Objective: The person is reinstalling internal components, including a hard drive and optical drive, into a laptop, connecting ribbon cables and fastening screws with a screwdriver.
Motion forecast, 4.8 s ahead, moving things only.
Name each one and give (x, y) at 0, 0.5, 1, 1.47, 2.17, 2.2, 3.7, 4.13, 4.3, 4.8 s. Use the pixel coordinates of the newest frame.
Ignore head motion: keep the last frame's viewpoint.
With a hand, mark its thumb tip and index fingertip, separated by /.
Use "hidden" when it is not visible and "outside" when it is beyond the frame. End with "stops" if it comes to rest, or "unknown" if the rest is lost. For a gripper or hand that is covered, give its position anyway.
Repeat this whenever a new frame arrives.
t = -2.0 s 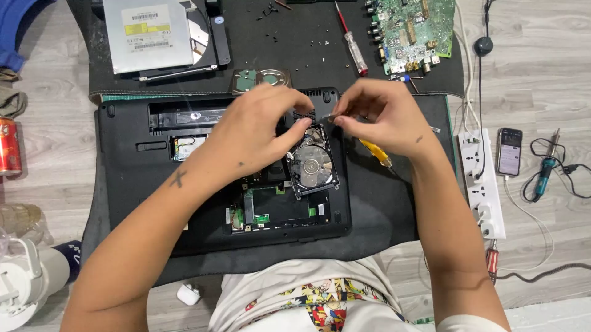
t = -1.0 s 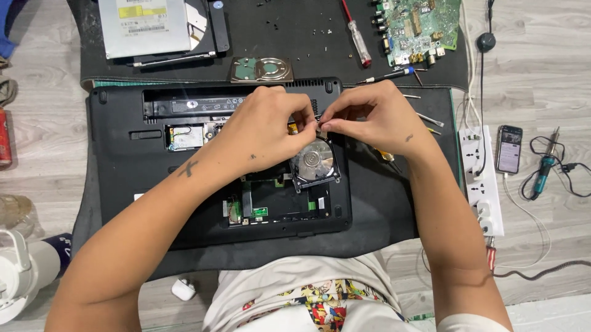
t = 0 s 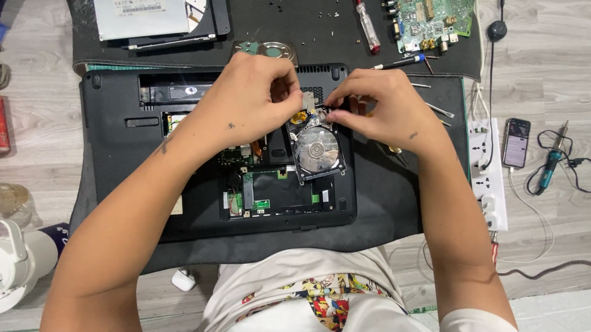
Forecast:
small metal magnet plate: (309, 101) (311, 103) (310, 100) (314, 99) (328, 108) (329, 108) (314, 109) stops
left hand: (292, 94)/(289, 105) (295, 96)/(293, 107) (293, 95)/(292, 105) (298, 91)/(297, 103) (313, 101)/(307, 114) (314, 101)/(308, 114) (297, 106)/(300, 107) (297, 104)/(299, 106) (313, 111)/(310, 95) (324, 118)/(313, 100)
right hand: (326, 118)/(327, 108) (329, 113)/(327, 106) (328, 119)/(322, 104) (329, 116)/(324, 87) (334, 113)/(328, 101) (335, 112)/(328, 100) (335, 122)/(332, 115) (338, 118)/(332, 107) (342, 117)/(332, 108) (338, 131)/(334, 113)

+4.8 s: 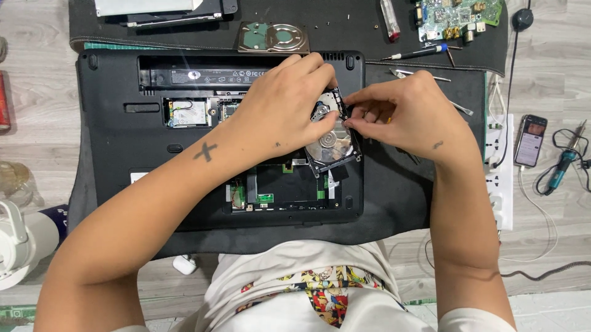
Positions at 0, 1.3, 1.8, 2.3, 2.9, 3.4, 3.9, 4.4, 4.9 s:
small metal magnet plate: (328, 101) (337, 110) stops
right hand: (350, 125)/(346, 105) (342, 15)/(341, 13) (339, 13)/(345, 14) (350, 82)/(345, 85) (336, 101)/(334, 101) (333, 100)/(332, 99) (336, 102)/(330, 102) (411, 113)/(419, 108) (403, 138)/(407, 120)

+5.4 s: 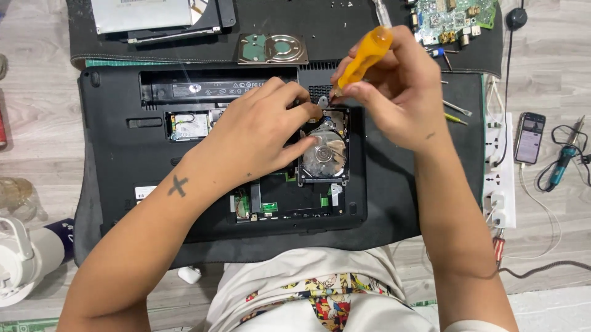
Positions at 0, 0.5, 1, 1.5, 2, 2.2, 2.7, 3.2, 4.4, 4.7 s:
yellow-handled screwdriver: (360, 63) (349, 69) (346, 69) (343, 77) (340, 90) (343, 90) (336, 97) (341, 103) (337, 97) (347, 101)
left hand: (313, 141)/(312, 113) (313, 141)/(311, 118) (312, 142)/(310, 117) (317, 124)/(315, 109) (321, 116)/(316, 107) stops
right hand: (344, 82)/(359, 58) (338, 84)/(347, 61) (337, 86)/(345, 62) (328, 96)/(346, 71) (328, 103)/(340, 58) (355, 86)/(347, 58) (334, 91)/(334, 70) (332, 98)/(336, 77) (350, 87)/(334, 70) (339, 98)/(340, 73)

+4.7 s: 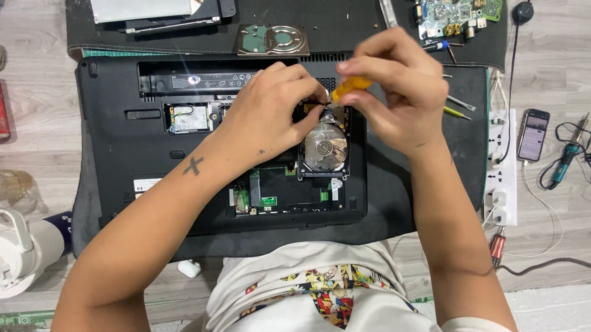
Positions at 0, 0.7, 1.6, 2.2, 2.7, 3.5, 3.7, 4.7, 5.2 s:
opened hard drive with exposed platter: (324, 141) (318, 143) (318, 144) (319, 130) stops
yellow-handled screwdriver: (350, 87) (340, 89) (374, 64) (410, 47) (449, 36) (465, 43) (466, 62) (429, 81) (420, 83)
left hand: (321, 109)/(319, 103) (320, 112)/(319, 98) (314, 175)/(326, 100) (316, 174)/(319, 78) (306, 23)/(305, 27) (351, 57)/(347, 63) (345, 80)/(350, 90) (347, 85)/(354, 98) (347, 85)/(353, 95)
right hand: (341, 90)/(343, 64) (331, 91)/(331, 76) (362, 72)/(386, 21) (398, 50)/(430, 2) (438, 33)/outside (458, 48)/(515, 1) (462, 73)/(528, 29) (416, 89)/(474, 67) (404, 91)/(449, 64)

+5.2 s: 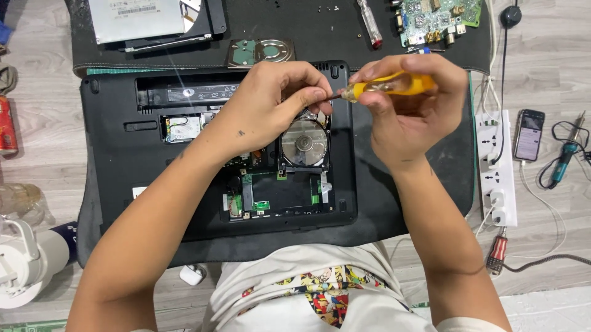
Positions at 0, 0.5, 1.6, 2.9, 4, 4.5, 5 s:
yellow-handled screwdriver: (384, 88) (394, 90) (402, 97) (405, 91) (349, 120) stops
left hand: (324, 92)/(331, 101) (328, 84)/(335, 89) (328, 76)/(343, 70) (329, 79)/(348, 68) (309, 92)/(334, 29) (306, 107)/(352, 44) (330, 101)/(333, 103)
right hand: (370, 95)/(408, 69) (391, 96)/(441, 80) (394, 110)/(448, 104) (401, 99)/(452, 90) (355, 78)/(354, 84) (330, 98)/(324, 98) (344, 89)/(338, 97)

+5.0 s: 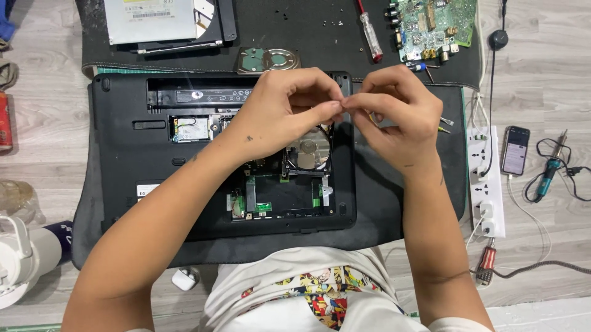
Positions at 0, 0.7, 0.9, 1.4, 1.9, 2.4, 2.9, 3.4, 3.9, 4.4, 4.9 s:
left hand: (339, 105)/(342, 108) (333, 113)/(334, 121) (338, 118)/(337, 123) (336, 114)/(337, 118) (333, 113)/(335, 118) (320, 115)/(324, 108) (309, 135)/(314, 117) stops
right hand: (352, 96)/(346, 102) (347, 107)/(348, 109) (349, 111)/(351, 113) (342, 109)/(344, 108) (342, 108)/(343, 108) (339, 122)/(347, 120) (332, 133)/(340, 131) (329, 135)/(340, 136) (333, 130)/(335, 132) (333, 129)/(330, 129) (333, 132)/(330, 128)

